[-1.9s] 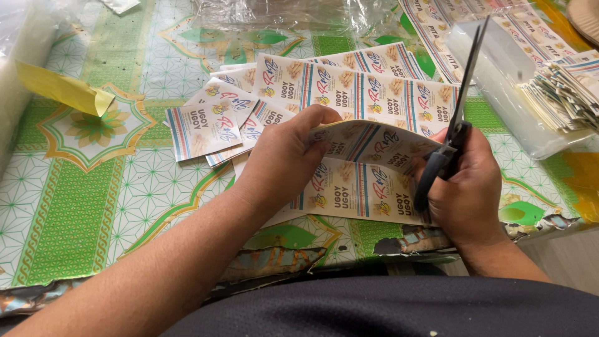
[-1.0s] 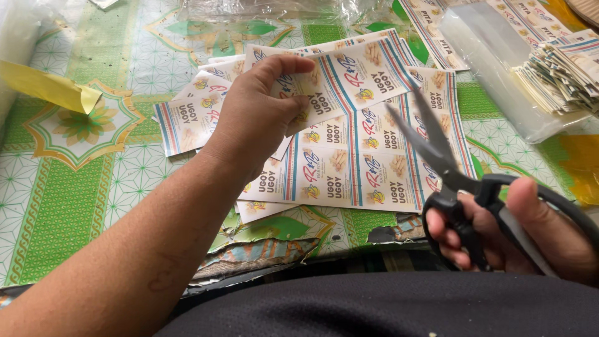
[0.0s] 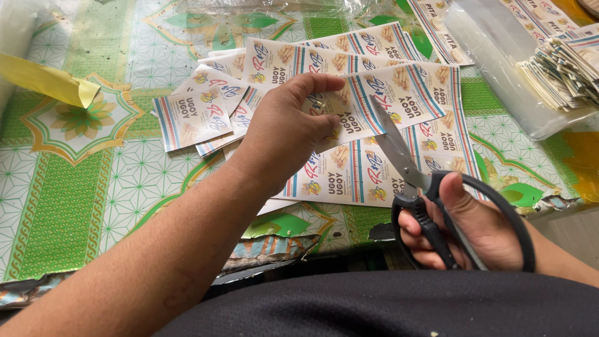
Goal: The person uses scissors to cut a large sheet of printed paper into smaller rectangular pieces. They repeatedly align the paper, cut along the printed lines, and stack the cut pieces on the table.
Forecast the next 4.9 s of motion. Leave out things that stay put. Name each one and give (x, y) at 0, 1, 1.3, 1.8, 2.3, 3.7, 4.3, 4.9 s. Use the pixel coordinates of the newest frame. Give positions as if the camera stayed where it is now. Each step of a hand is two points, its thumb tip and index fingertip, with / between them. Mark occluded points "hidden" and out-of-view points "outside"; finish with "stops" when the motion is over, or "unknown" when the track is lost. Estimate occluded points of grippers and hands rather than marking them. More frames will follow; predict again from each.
black-handled scissors: (419, 181) (422, 181) (459, 163) (459, 117) (451, 114) (423, 120) (424, 119) (417, 117)
printed label strip: (344, 110) (337, 115) (341, 110) (378, 150) (368, 153) (222, 102) (260, 125) hidden
small printed label piece: hidden (394, 149) (394, 149) (394, 149) (394, 164) (238, 83) (293, 118) hidden
bunch of small printed labels: (204, 112) (204, 112) (204, 112) (204, 112) (204, 112) (237, 129) (247, 155) hidden
left hand: (340, 121)/(344, 87) (329, 118)/(327, 94) (328, 106)/(325, 88) (362, 174)/(369, 95) (349, 176)/(348, 123) (219, 130)/(192, 85) (248, 142)/(240, 102) (113, 83)/(59, 63)
right hand: (461, 174)/(413, 225) (481, 161)/(408, 219) (529, 145)/(467, 210) (436, 124)/(427, 149) (442, 120)/(426, 144) (411, 133)/(397, 146) (410, 134)/(396, 150) (406, 133)/(393, 149)

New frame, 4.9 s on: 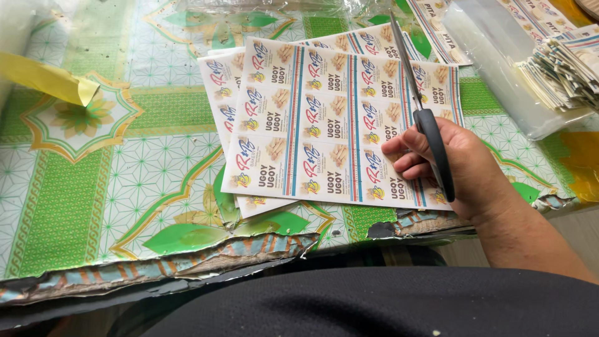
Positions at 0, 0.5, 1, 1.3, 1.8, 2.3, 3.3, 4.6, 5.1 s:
black-handled scissors: (421, 114) (490, 105) (496, 116) (497, 114) (492, 114) (496, 106) (496, 106) (473, 82) (474, 79)
stack of printed label sheets: (346, 122) (346, 122) (365, 128) (351, 125) (306, 89) (331, 94) (325, 98) (324, 115) (324, 111)
left hand: (116, 76)/(63, 55) (212, 85)/(149, 17) (285, 154)/(252, 70) (249, 131)/(210, 52) (194, 81)/(175, 58) (237, 100)/(223, 51) (233, 78)/(236, 51) (243, 75)/(164, 31) (243, 63)/(165, 19)
right hand: (410, 130)/(396, 147) (463, 123)/(455, 129) (467, 138)/(481, 143) (470, 137)/(477, 139) (473, 133)/(463, 140) (475, 123)/(462, 137) (474, 123)/(469, 131) (440, 118)/(446, 105) (441, 114)/(445, 103)

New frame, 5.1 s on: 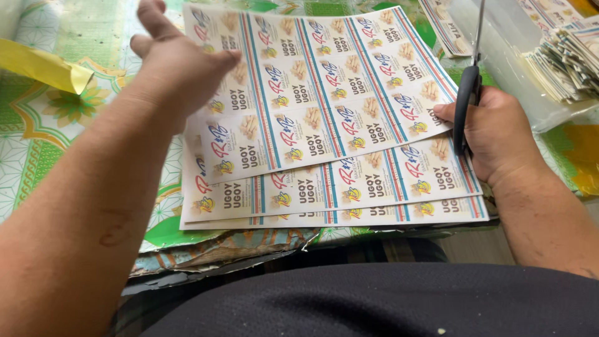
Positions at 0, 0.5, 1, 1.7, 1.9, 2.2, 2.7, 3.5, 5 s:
black-handled scissors: (472, 71) (475, 74) (563, 81) (527, 101) (475, 108) (482, 95) (520, 99) (572, 71) (438, 114)
stack of printed label sheets: (320, 105) (305, 101) (363, 28) (346, 34) (333, 35) (322, 35) (290, 40) (339, 89) (332, 84)
left hand: (237, 57)/(156, 12) (203, 56)/outside (160, 28)/outside (216, 100)/(179, 69) (223, 115)/(201, 82) (215, 103)/(191, 58) (206, 96)/(185, 56) (217, 88)/(225, 37) (275, 113)/(278, 83)
right hand: (439, 106)/(442, 96) (442, 100)/(453, 85) (529, 49)/(547, 15) (455, 107)/(479, 86) (434, 117)/(452, 91) (432, 118)/(447, 89) (534, 102)/(475, 120) (501, 84)/(521, 61) (408, 140)/(415, 137)

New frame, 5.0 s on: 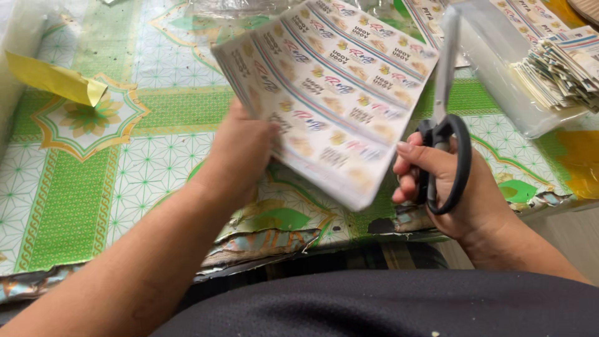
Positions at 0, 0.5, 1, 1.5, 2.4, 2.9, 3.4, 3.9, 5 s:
black-handled scissors: (440, 124) (517, 91) (571, 150) (521, 125) (415, 206) (408, 198) (517, 162) (508, 116) (493, 124)
stack of printed label sheets: (337, 94) (344, 132) (366, 91) (357, 54) (320, 75) (324, 79) (293, 96) (337, 127) (341, 165)
left hand: (281, 121)/(285, 92) (220, 97)/(220, 55) (215, 84)/(195, 42) (236, 134)/(207, 94) (287, 120)/(276, 101) (281, 115)/(278, 102) (212, 118)/(225, 118) (219, 139)/(232, 147) (211, 49)/(227, 66)
right hand: (411, 148)/(418, 146) (478, 115)/(494, 112) (534, 117)/(569, 92) (464, 131)/(479, 108) (457, 199)/(433, 269) (452, 182)/(436, 250) (506, 178)/(527, 190) (495, 132)/(481, 142) (460, 159)/(473, 148)

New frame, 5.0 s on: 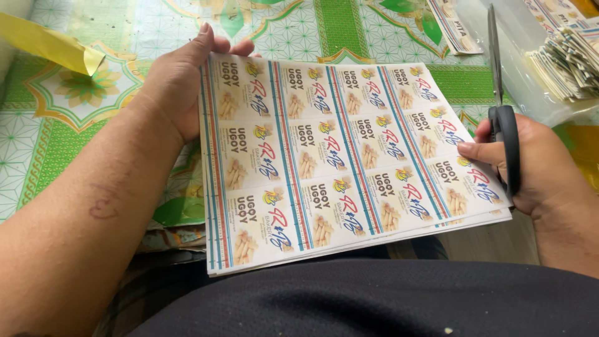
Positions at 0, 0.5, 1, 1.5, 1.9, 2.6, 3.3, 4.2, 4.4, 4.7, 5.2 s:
black-handled scissors: (500, 110) (471, 122) (555, 118) (522, 162) (512, 139) (501, 143) (556, 99) (555, 117) (557, 115) (556, 112) (523, 116)
stack of printed label sheets: (342, 152) (343, 157) (349, 128) (337, 67) (345, 59) (398, 60) (338, 54) (343, 59) (343, 57) (340, 56) (332, 53)
left hand: (205, 26)/(222, 45) (218, 48)/(231, 35) (213, 77)/outside (179, 117)/outside (236, 157)/(239, 132) (234, 157)/(229, 129) (220, 144)/(219, 121) (230, 143)/(226, 116) (231, 143)/(224, 114) (230, 142)/(226, 118) (227, 146)/(225, 128)
right hand: (464, 146)/(478, 135) (452, 158)/(461, 147) (485, 139)/(512, 126) (464, 149)/(475, 143) (450, 137)/(461, 121) (455, 134)/(472, 108) (496, 98)/(512, 100) (556, 73)/(557, 81) (557, 67)/(560, 78) (558, 56)/(565, 67) (455, 104)/(471, 76)

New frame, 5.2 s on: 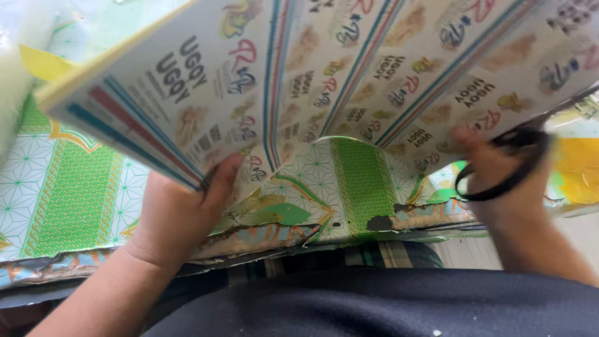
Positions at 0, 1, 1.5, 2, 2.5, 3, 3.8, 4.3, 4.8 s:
black-handled scissors: (524, 142) (439, 214) (406, 210) (401, 210) (394, 206) (387, 205) (394, 203) (401, 202) (395, 205)
stack of printed label sheets: (342, 80) (313, 70) (336, 85) (337, 94) (340, 97) (347, 100) (365, 117) stops
left hand: (240, 162)/(239, 146) (281, 123)/(284, 110) (302, 138)/(303, 132) (310, 144)/(310, 139) (319, 150)/(319, 145) (326, 155)/(330, 148) (311, 125)/(264, 100) (296, 127)/(291, 79) (294, 123)/(286, 77)
right hand: (458, 128)/(473, 103) (494, 206)/(432, 260) (447, 195)/(415, 270) (435, 199)/(418, 271) (424, 195)/(415, 267) (410, 195)/(402, 257) (406, 185)/(404, 250) (424, 171)/(371, 214) (414, 178)/(376, 222)

